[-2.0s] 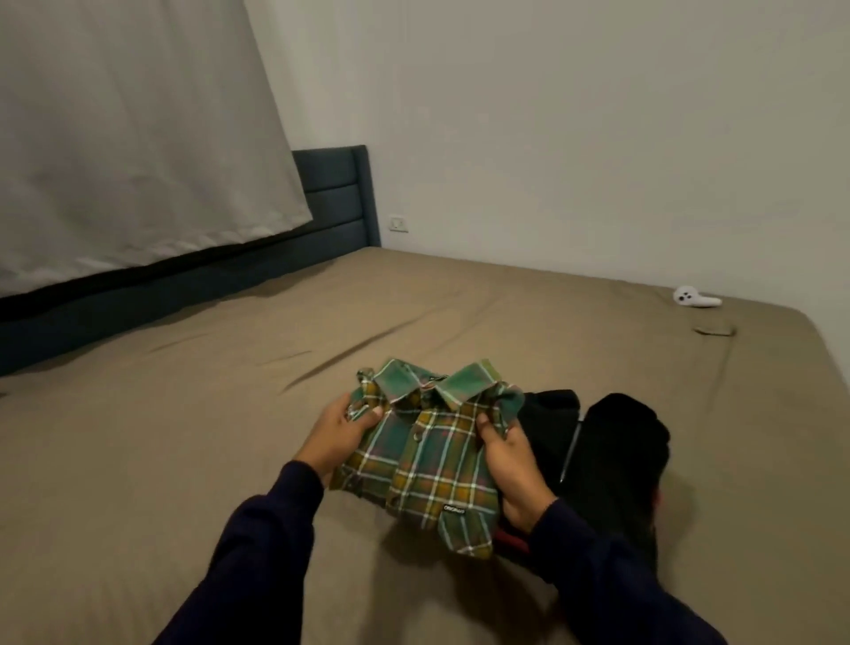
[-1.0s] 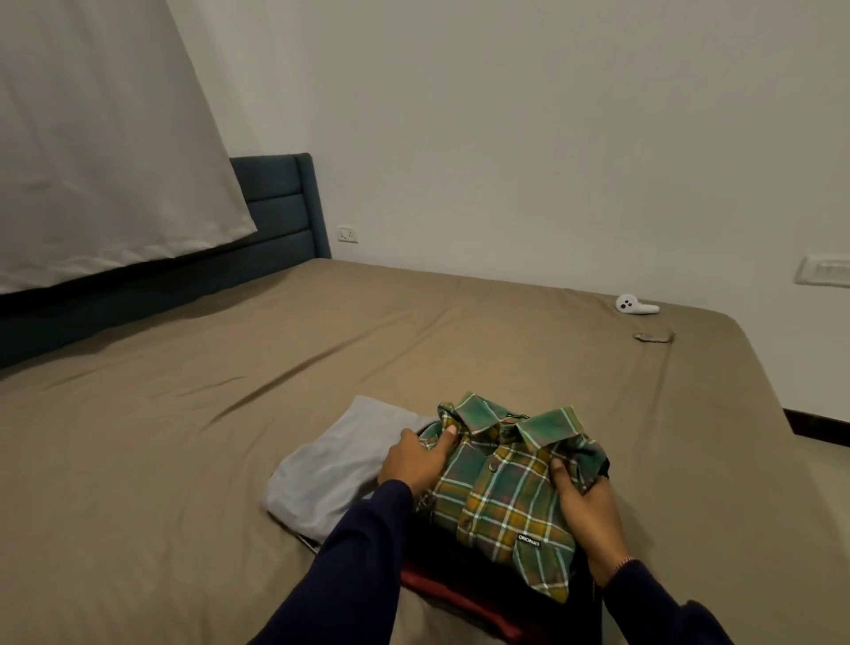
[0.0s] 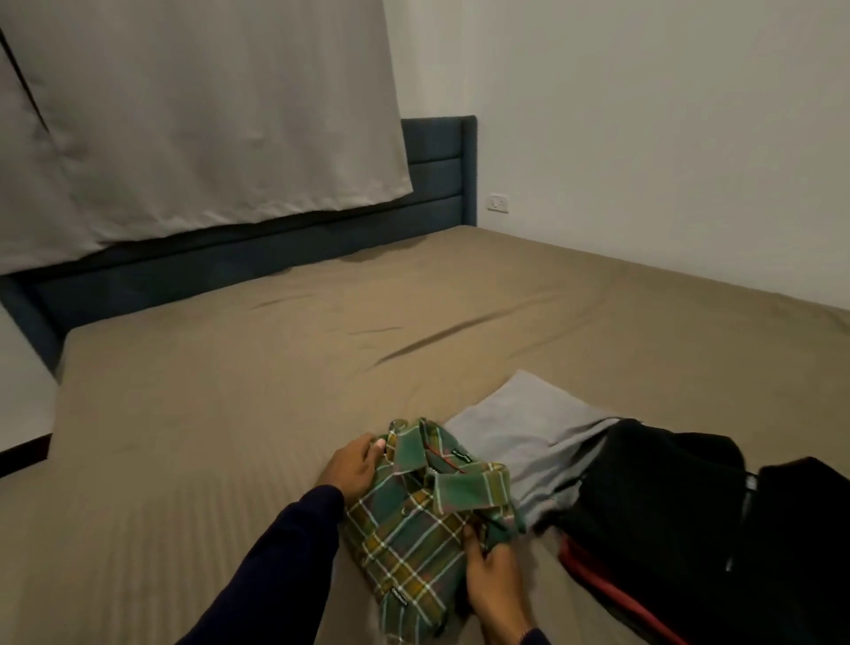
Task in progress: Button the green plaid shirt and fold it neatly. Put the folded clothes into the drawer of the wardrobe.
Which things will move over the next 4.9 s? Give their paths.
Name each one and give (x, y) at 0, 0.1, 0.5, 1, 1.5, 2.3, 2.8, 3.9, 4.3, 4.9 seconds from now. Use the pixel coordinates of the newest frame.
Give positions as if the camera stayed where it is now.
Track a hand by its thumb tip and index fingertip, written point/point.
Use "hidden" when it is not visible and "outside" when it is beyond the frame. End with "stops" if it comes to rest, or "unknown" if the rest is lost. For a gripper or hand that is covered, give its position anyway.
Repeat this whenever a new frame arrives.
green plaid shirt: (422, 525) (418, 528) (387, 538) (275, 427) stops
left hand: (382, 442)/(379, 460) (375, 447)/(371, 469) (364, 452)/(358, 481) (220, 450)/(220, 440) outside unknown
right hand: (466, 526)/(463, 534) (459, 530)/(461, 532) (428, 537)/(440, 554) (271, 461)/(340, 446) outside unknown

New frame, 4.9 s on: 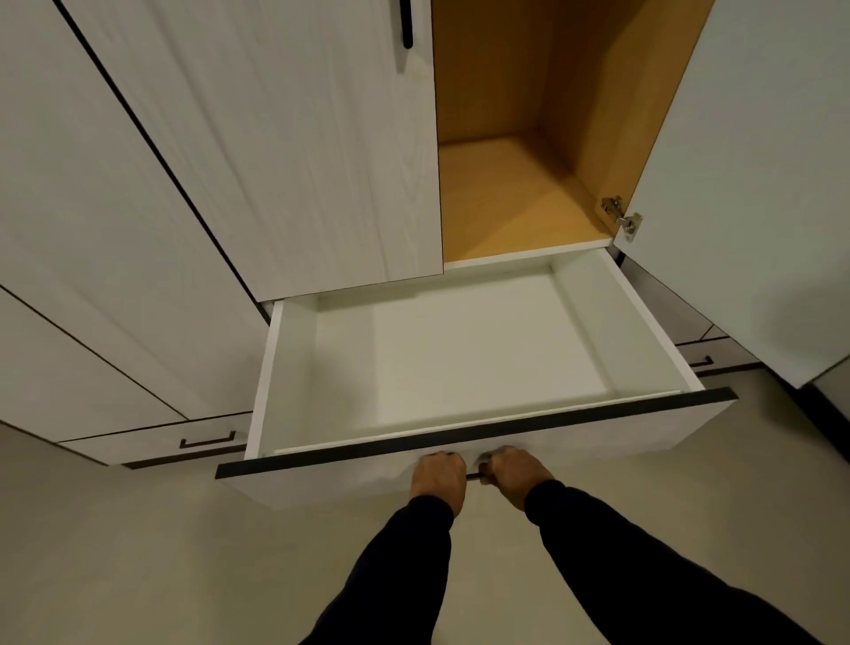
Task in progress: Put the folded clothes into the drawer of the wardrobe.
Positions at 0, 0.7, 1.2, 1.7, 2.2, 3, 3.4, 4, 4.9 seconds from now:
white wardrobe drawer with black handle: (475, 465) (483, 492) stops
left hand: (452, 473)/(448, 469) (498, 512)/(490, 501) outside unknown
right hand: (480, 473)/(482, 466) (528, 514)/(527, 482) outside unknown

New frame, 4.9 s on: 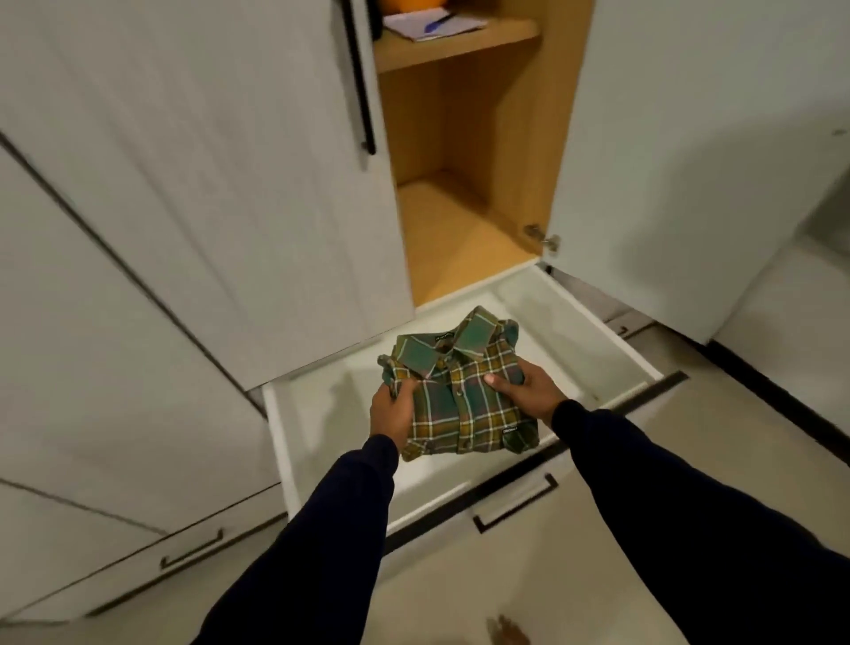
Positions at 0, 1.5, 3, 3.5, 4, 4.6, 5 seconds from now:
green plaid shirt: (457, 390) (393, 484) hidden hidden hidden hidden hidden
left hand: (413, 381)/(418, 388) (405, 426)/(391, 412) unknown
right hand: (484, 377)/(489, 366) (449, 418)/(470, 393) unknown

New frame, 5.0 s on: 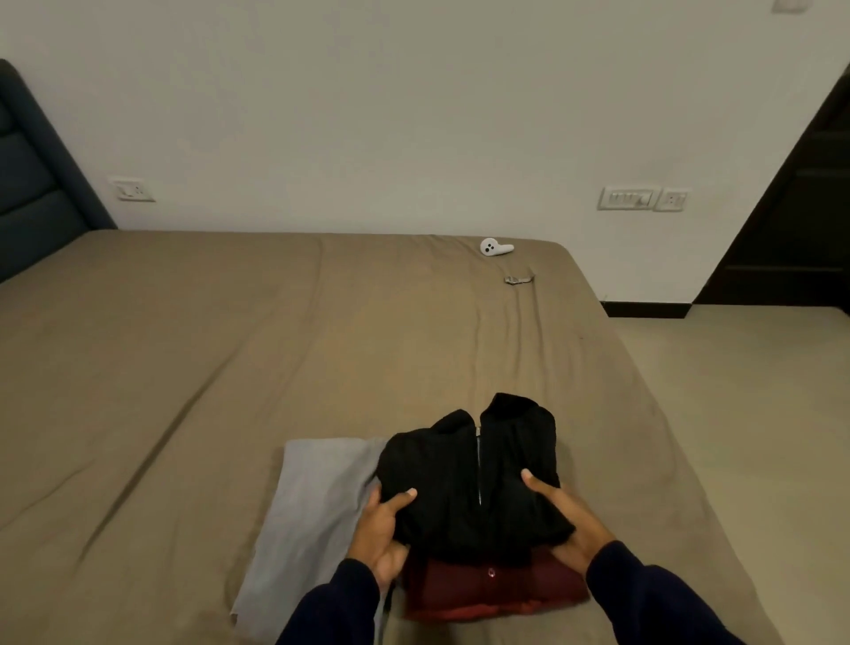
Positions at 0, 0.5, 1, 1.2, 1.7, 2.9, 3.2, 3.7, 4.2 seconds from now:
black zip-neck top: (471, 485) (354, 640) outside outside outside stops
stack of folded shirts with maroon shirt on top: (489, 582) (489, 582) (489, 582) (489, 582) (491, 526) (519, 555) (523, 585) outside hidden
left hand: (421, 495)/(411, 471) outside/(285, 630) outside outside (465, 557)/(438, 559) (458, 567)/(476, 599) (416, 621)/(450, 608) unknown
right hand: (522, 475)/(515, 469) outside/(402, 608) outside outside (570, 556)/(584, 570) (570, 541)/(547, 550) (619, 584)/(575, 591) unknown

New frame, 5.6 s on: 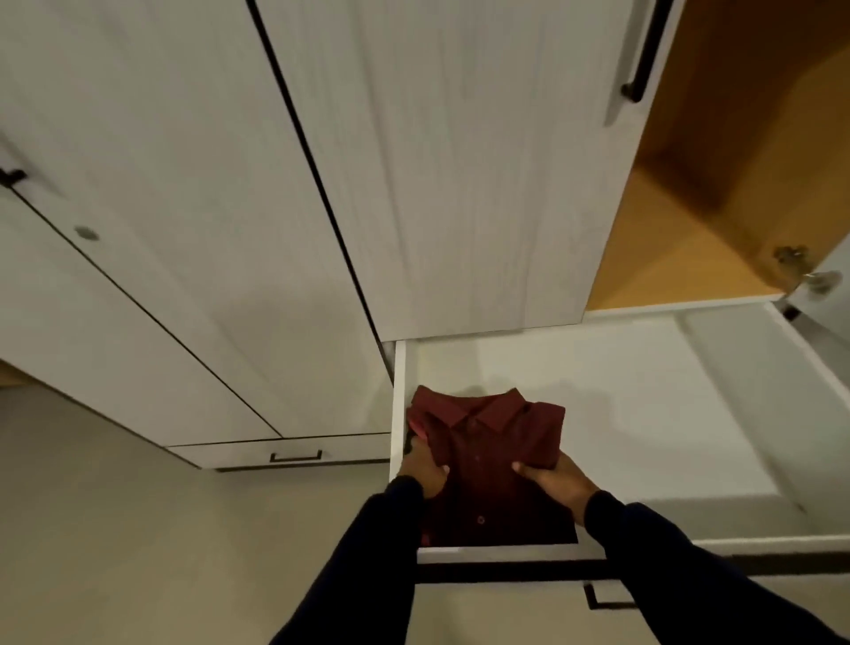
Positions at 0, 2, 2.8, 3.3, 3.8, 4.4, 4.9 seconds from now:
stack of folded shirts with maroon shirt on top: (489, 468) (476, 374) (476, 374) hidden hidden hidden hidden
white wardrobe drawer with black handle: (631, 592) (603, 468) (569, 374) (564, 361) (563, 356) (573, 360) (573, 360)
white wardrobe drawer with black handle: hidden hidden hidden (550, 386) (550, 386) (551, 404) (554, 419)
left hand: (448, 468)/(422, 440) (480, 426)/(465, 424) (465, 317)/(467, 337) (473, 350)/(465, 353) (472, 382)/(439, 352) (518, 431)/(529, 406) (537, 430)/(535, 420)
right hand: (504, 466)/(515, 450) (636, 396)/(634, 407) (581, 339)/(590, 343) (586, 341)/(604, 336) (589, 348)/(607, 335) (561, 431)/(550, 401) (560, 445)/(551, 417)

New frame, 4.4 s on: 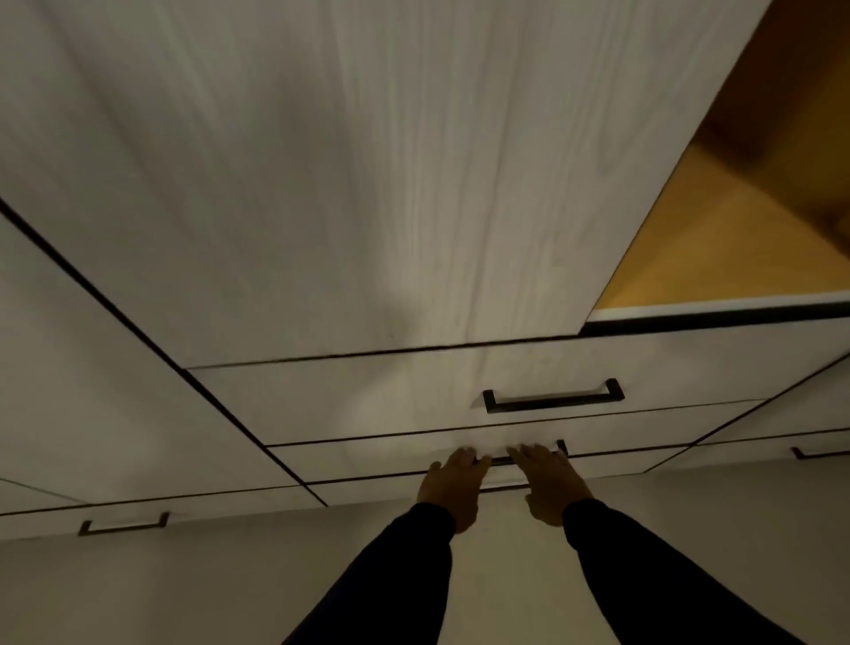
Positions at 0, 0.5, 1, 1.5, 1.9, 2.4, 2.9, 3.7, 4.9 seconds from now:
white wardrobe drawer with black handle: (515, 448) (518, 470) (550, 617) outside outside stops
left hand: (464, 494)/(481, 451) (493, 490)/(490, 471) (522, 642)/(516, 628) outside outside unknown
right hand: (529, 489)/(512, 441) (527, 511)/(513, 464) outside/(553, 621) outside outside unknown

